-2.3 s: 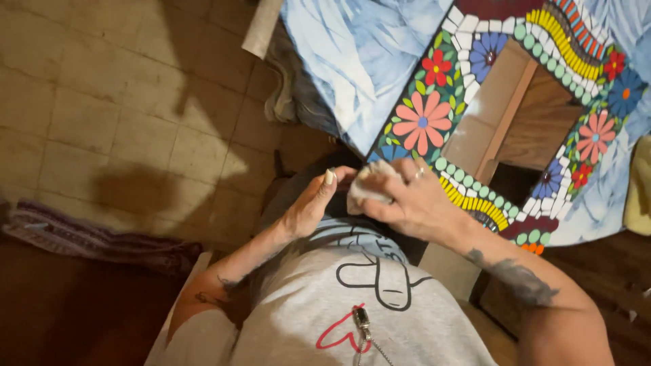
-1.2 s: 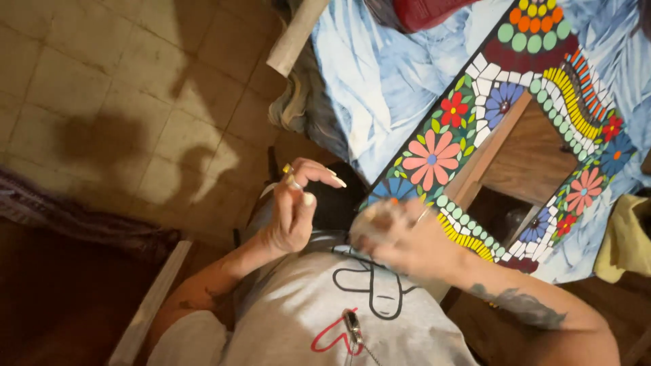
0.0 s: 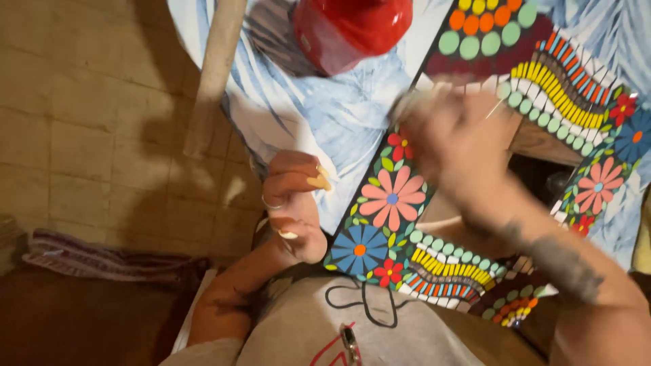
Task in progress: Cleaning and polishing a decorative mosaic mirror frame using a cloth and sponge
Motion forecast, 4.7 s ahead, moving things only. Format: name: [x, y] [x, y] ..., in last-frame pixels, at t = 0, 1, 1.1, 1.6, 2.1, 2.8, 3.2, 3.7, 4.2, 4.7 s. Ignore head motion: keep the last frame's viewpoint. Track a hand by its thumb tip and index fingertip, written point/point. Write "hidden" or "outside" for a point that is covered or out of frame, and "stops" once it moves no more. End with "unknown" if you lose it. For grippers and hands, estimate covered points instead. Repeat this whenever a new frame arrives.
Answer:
crumpled off-white cloth: [415, 108] [357, 216] [367, 202] [446, 95] [407, 175] [435, 142] [437, 187] [431, 198] [513, 89] [481, 134]
left hand: [288, 221]/[312, 185] [286, 203]/[314, 177] [290, 202]/[318, 176] [300, 202]/[331, 173] [303, 194]/[332, 174] [309, 199]/[335, 175] [322, 198]/[342, 177] [333, 227]/[346, 199] [342, 235]/[354, 204] [352, 220]/[363, 205]
right hand: [413, 129]/[409, 121] [387, 198]/[367, 201] [370, 240]/[351, 241] [453, 137]/[437, 134] [400, 208]/[395, 200] [447, 130]/[449, 112] [444, 200]/[437, 196] [431, 224]/[431, 217] [488, 111]/[509, 105] [470, 154]/[475, 152]

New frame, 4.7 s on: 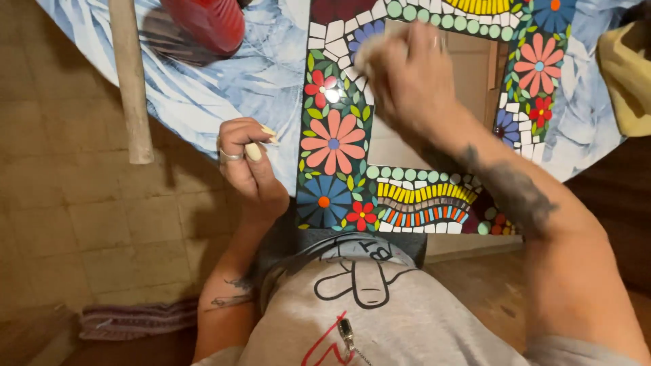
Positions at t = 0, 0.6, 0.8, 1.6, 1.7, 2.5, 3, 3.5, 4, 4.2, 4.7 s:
crumpled off-white cloth: [374, 49] [460, 161] [374, 145] [380, 176] [454, 176] [512, 181] [378, 176] [594, 204] [329, 186] [356, 184] [507, 227]
left hand: [249, 145]/[267, 136] [260, 145]/[270, 140] [259, 142]/[267, 140] [267, 144]/[275, 143] [269, 144]/[277, 142] [278, 142]/[285, 139] [236, 164]/[259, 149] [367, 240]/[377, 209] [331, 201]/[322, 169] [363, 207]/[375, 182] [508, 235]/[521, 224]
right hand: [375, 72]/[378, 67] [454, 176]/[471, 179] [357, 168]/[365, 168] [377, 193]/[377, 191] [446, 187]/[448, 186] [492, 186]/[497, 186] [384, 186]/[373, 180] [600, 208]/[614, 195] [516, 221]/[499, 209] [602, 207]/[587, 202] [606, 221]/[586, 211]

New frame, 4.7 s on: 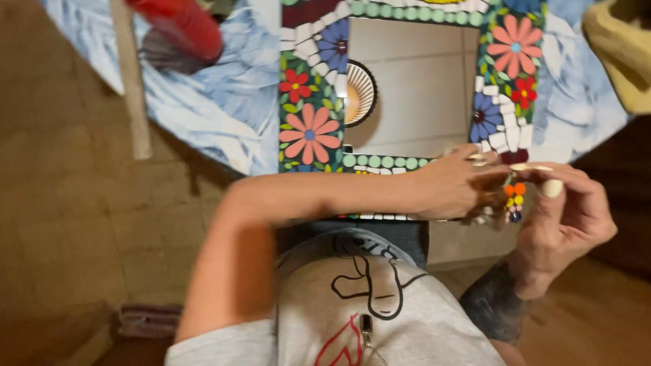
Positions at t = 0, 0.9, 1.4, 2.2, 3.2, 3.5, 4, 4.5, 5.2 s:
crumpled off-white cloth: [486, 203] [512, 196] [315, 209] [438, 229] [555, 174] [513, 228] [503, 218] [512, 236] [505, 234]
left hand: [487, 211]/[500, 200] [507, 207]/[511, 183] [319, 223]/[336, 207] [430, 234]/[451, 225] [549, 178]/[566, 158] [504, 235]/[522, 231] [471, 219]/[500, 228] [494, 243]/[520, 245] [505, 240]/[516, 243]
right hand: [554, 177]/[543, 172] [601, 185]/[593, 182] [576, 178]/[565, 171] [609, 218]/[595, 210] outside outside outside/[634, 223] outside/[619, 219] [644, 234]/[593, 223]

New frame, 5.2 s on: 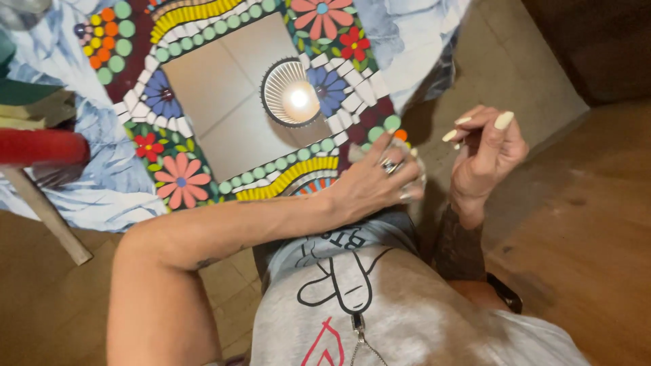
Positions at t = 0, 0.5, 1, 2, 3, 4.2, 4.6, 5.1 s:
crumpled off-white cloth: [407, 175] [412, 183] [320, 59] [356, 5] outside outside outside [226, 218]
left hand: [412, 180]/[419, 179] [400, 180]/[430, 179] [323, 82]/[327, 54] [357, 57]/[363, 36] [345, 12]/outside outside outside [224, 232]/[232, 209]
right hand: [507, 118]/[467, 129] [528, 157]/[484, 163] [520, 146]/[480, 153] [509, 163]/[453, 157] [435, 146]/[396, 157] [438, 144]/[402, 158] [431, 144]/[406, 151] [429, 141]/[401, 148]

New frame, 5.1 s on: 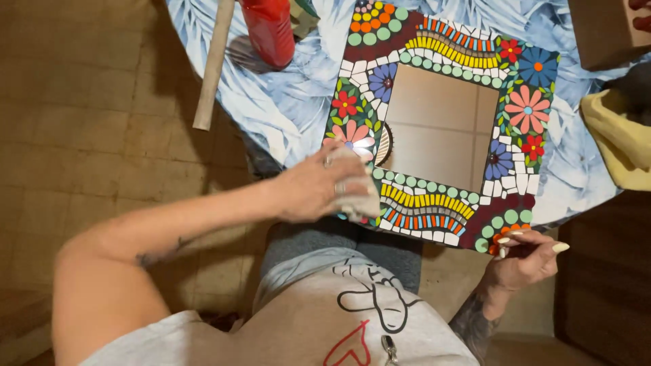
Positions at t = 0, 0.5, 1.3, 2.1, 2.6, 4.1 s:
crumpled off-white cloth: [357, 193] [413, 17] [437, 256] [336, 37] [350, 43] [323, 133]
left hand: [348, 203]/[366, 190] [406, 30]/[396, 19] [373, 296]/[431, 263] [208, 147]/[233, 90] [230, 105]/[263, 90] [250, 101]/[279, 99]
right hand: [559, 247]/[518, 238] [559, 249]/[521, 239] [413, 255]/[457, 247] [338, 42]/[331, 20] [355, 59]/[340, 34] [344, 159]/[318, 135]

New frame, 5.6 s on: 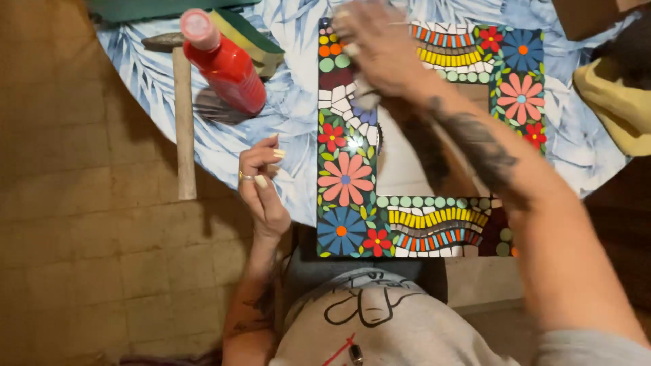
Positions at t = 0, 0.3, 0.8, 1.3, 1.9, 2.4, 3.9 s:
crumpled off-white cloth: [356, 61] [410, 80] [387, 40] [367, 112] [340, 208] [515, 211] [503, 57]
left hand: [256, 176]/[279, 159] [269, 178]/[286, 162] [274, 175]/[289, 162] [287, 175]/[296, 161] [283, 175]/[293, 160] [301, 185]/[300, 167] [323, 184]/[310, 168]
right hand: [352, 48]/[338, 22] [409, 94]/[395, 65] [387, 40]/[381, 20] unknown

